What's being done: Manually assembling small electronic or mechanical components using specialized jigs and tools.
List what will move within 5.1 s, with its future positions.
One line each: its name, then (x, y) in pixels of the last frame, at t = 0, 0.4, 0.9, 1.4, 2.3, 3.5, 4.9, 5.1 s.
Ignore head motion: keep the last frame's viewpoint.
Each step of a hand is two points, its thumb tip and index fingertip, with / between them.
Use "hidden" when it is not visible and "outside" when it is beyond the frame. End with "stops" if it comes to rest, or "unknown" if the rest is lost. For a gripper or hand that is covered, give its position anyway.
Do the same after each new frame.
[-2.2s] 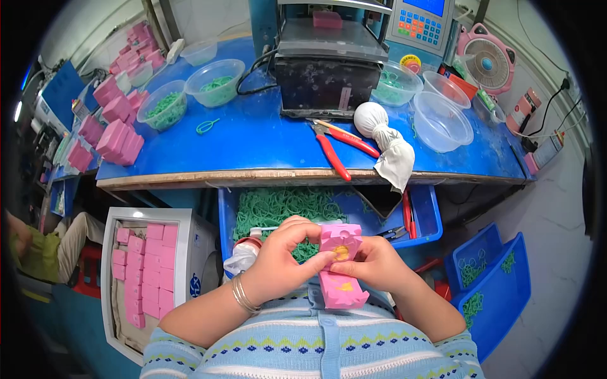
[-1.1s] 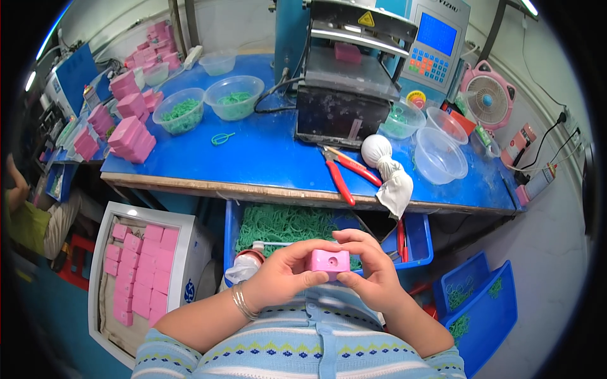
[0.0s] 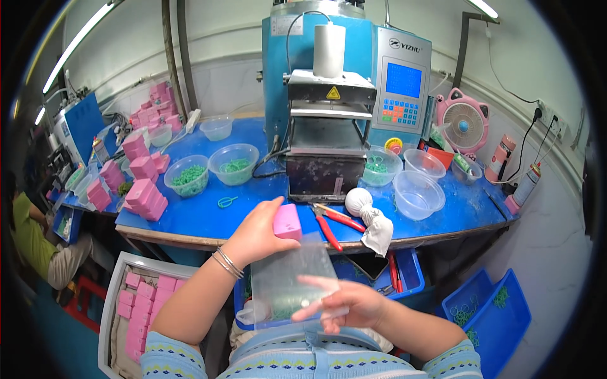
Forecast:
pink rubber mold: (287, 222) (312, 272) (313, 241) (287, 216) (321, 173) (331, 125) hidden hidden
pink rubber mold: (327, 119) (327, 119) (327, 119) hidden hidden (273, 224) (269, 226) (251, 240)
clear plastic plate: (294, 282) (314, 275) (313, 274) (301, 246) (327, 203) (329, 151) (323, 157) (325, 152)
left hand: (294, 247)/(282, 197) (303, 303)/(309, 279) (297, 258)/(270, 215) (273, 219)/(271, 203) (295, 177)/(283, 166) (282, 249)/(265, 207) (284, 246)/(260, 201) (277, 260)/(239, 222)
right hand: (328, 300)/(301, 281) (321, 324)/(301, 299) (344, 314)/(317, 288) (405, 152)/(405, 141) (364, 252)/(327, 242) (363, 157)/(345, 164) (359, 160)/(347, 179) (349, 212)/(348, 223)

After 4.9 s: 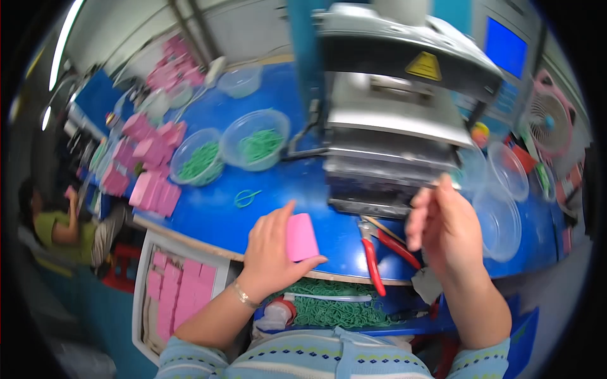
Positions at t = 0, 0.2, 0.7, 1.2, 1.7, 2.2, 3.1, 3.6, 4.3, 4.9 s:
pink rubber mold: (301, 237) (273, 263) (167, 315) (165, 329) (165, 329) (165, 329) (165, 329) hidden hidden hidden
pink rubber mold: hidden hidden (176, 270) (176, 270) (176, 270) (176, 270) (176, 270) (177, 274) (180, 281) (305, 293)
left hand: (319, 258)/(291, 202) (306, 282)/(259, 240) (180, 315)/(157, 314) (198, 340)/(184, 336) (255, 357)/(240, 338) (256, 350)/(239, 338) (255, 345)/(238, 331) (176, 266)/(170, 267) (186, 281)/(170, 262) (313, 331)/(322, 274)
right hand: (446, 182)/(420, 206) (409, 269)/(403, 277) (395, 318)/(395, 317) (407, 315)/(407, 315) (388, 292)/(388, 292) (389, 272)/(388, 272) (426, 336)/(428, 335) (418, 357)/(426, 356) (372, 277)/(375, 263) (309, 292)/(321, 286)

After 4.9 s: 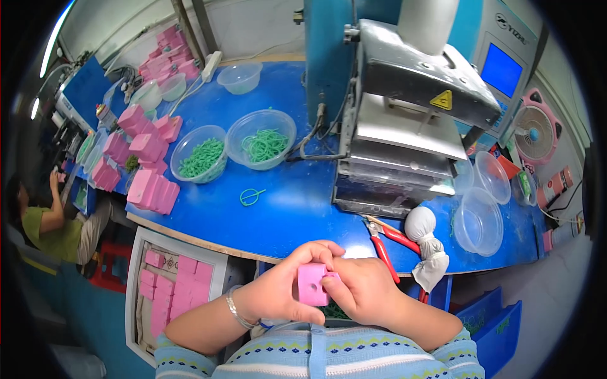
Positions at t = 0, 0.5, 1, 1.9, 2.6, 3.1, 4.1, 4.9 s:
pink rubber mold: (313, 284) (284, 253) (311, 266) (276, 261) (279, 274) (296, 268) (291, 272) (283, 225)
pink and yellow mold insert: (331, 277) (344, 234) (346, 225) stops
green wax ring: hidden (284, 247) (324, 259) (272, 244) (290, 275) (294, 273) (300, 270) (309, 261)
left hand: (328, 317)/(331, 265) (266, 251)/(283, 240) (310, 308)/(298, 246) (242, 215)/(289, 247) (242, 235)/(295, 246) (297, 264)/(305, 246) (279, 260)/(297, 244) (323, 277)/(323, 259)
right hand: (320, 283)/(327, 277) (364, 230)/(347, 253) (326, 256)/(323, 253) (299, 299)/(290, 243) (301, 280)/(296, 269) (301, 271)/(310, 267) (307, 284)/(304, 266) (328, 272)/(320, 249)

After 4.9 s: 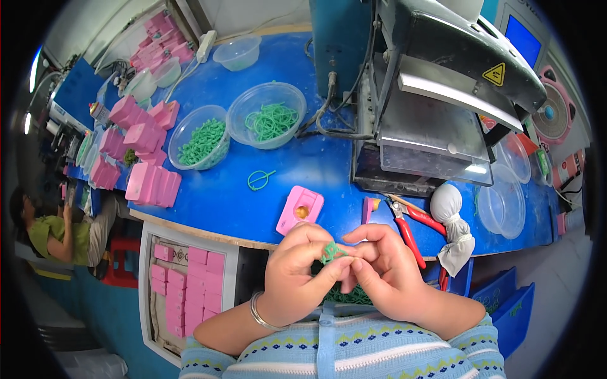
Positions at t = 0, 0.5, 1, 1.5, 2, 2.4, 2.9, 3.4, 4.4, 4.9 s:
pink rubber mold: (300, 211) (300, 211) (300, 211) (295, 212) (324, 264) (308, 262) (323, 267) (335, 279) (325, 274) (327, 272)
pink and yellow mold insert: (370, 208) (370, 208) (370, 208) (370, 208) (377, 203) (358, 281) (364, 275) (348, 277) (324, 280) (324, 274)
green wax ring: (331, 253) (347, 290) (350, 271) hidden hidden hidden hidden hidden hidden hidden
left hand: (348, 270)/(348, 250) (344, 283)/(359, 273) (338, 278)/(353, 261) (308, 236)/(275, 203) (329, 288)/(325, 245) (316, 280)/(313, 245) (319, 268)/(325, 238) (319, 277)/(332, 258) (319, 268)/(314, 245) (320, 267)/(330, 245)
right hand: (353, 265)/(343, 238) (355, 275)/(339, 258) (361, 281)/(356, 263) (515, 170)/(520, 165) (373, 238)/(363, 220) (365, 279)/(367, 272) (375, 274)/(383, 262) (339, 296)/(349, 265) (334, 282)/(332, 251) (339, 283)/(342, 256)

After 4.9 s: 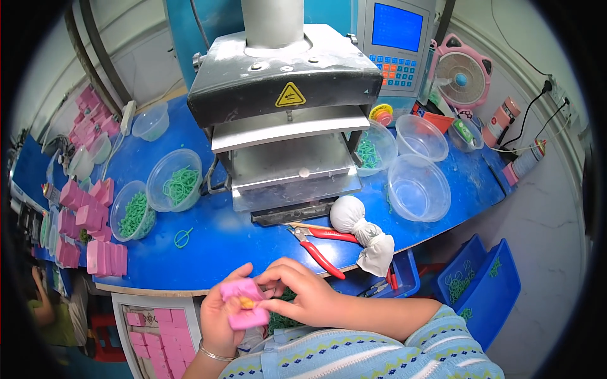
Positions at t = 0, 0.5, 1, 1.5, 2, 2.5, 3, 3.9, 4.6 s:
pink rubber mold: hidden hidden hidden (304, 221) (241, 246) (194, 264) (216, 262) (130, 338) (147, 315)
pink rubber mold: (244, 303) (263, 294) (227, 262) (213, 280) (209, 264) (272, 293) (306, 196) hidden hidden
clear plastic plate: (294, 173) (294, 173) (290, 172) (308, 269) (294, 272) (281, 287) (311, 257) (331, 150) (330, 142)
left hand: (239, 300)/(246, 280) (272, 309)/(261, 276) (245, 285)/(226, 244) (255, 302)/(196, 246) (237, 276)/(198, 241) (278, 300)/(285, 296) (236, 264)/(204, 233) (143, 339)/(116, 330) (158, 315)/(147, 315)
right hand: (263, 310)/(258, 287) (273, 303)/(280, 283) (334, 184)/(302, 192) (364, 292)/(318, 261) (330, 300)/(307, 279) (316, 322)/(290, 307) (381, 290)/(330, 256) (405, 156)/(387, 167) (404, 157)/(387, 167)

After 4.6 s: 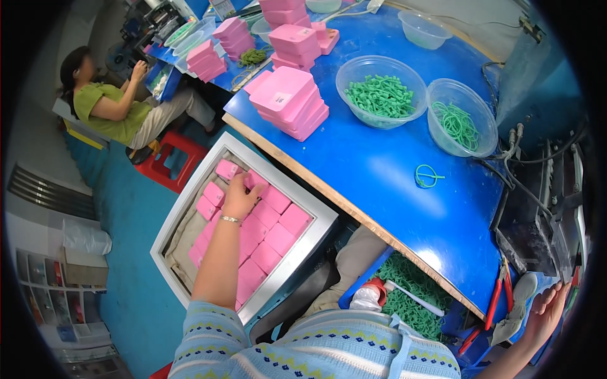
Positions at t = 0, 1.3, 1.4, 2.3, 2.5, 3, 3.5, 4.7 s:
pink rubber mold: hidden (479, 348) (483, 350) (495, 326) (501, 333) (502, 351) (519, 339) (482, 326)
clear plastic plate: (555, 227) (563, 250) stops
pink and yellow mold insert: hidden hidden (446, 331) (491, 275) stops
green wax ring: hidden hidden hidden hidden hidden hidden (457, 307) (430, 302)
left hand: (262, 188)/(247, 177) (424, 350)/(456, 320) (438, 369)/(457, 327) (435, 324)/(461, 282) (436, 329)/(466, 298) (439, 358)/(451, 327) (464, 321)/(463, 306) (423, 240)/(455, 289)
right hand: (565, 290)/(558, 286) (438, 324)/(437, 308) (437, 322)/(430, 325) (473, 302)/(456, 300) (450, 323)/(456, 307) (460, 338)/(458, 326) (452, 348)/(463, 334) (456, 296)/(453, 296)

